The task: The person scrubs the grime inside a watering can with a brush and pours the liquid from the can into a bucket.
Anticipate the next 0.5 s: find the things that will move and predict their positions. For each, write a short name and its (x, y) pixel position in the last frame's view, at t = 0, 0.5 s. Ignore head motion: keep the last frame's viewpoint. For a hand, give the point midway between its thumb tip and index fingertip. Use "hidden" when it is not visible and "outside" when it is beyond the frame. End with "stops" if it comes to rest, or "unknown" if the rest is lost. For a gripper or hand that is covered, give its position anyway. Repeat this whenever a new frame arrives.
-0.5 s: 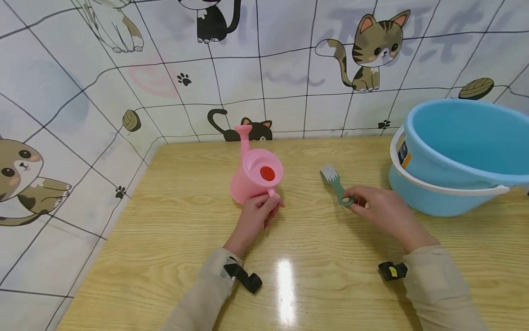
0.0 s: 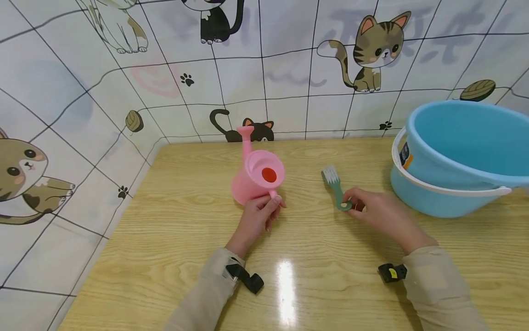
right hand: (348, 207) (344, 224)

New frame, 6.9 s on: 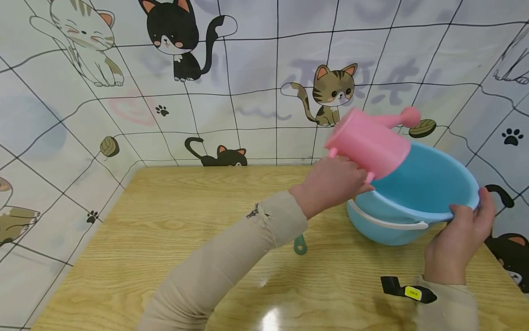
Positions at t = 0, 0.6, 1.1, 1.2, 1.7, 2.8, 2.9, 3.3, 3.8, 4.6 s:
pink watering can: (369, 144) (377, 149) (379, 149) (380, 150) (378, 150) (373, 149) (372, 149) (367, 153) (346, 153) hidden
left hand: (364, 188) (366, 190) (366, 189) (366, 189) (363, 189) (359, 191) (360, 190) (365, 197) (359, 201) unknown

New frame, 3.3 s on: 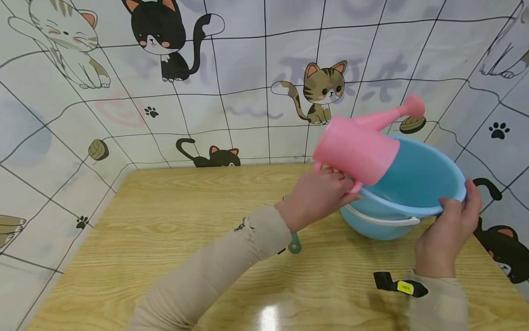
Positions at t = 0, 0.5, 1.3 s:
pink watering can: (357, 151) (336, 151) hidden

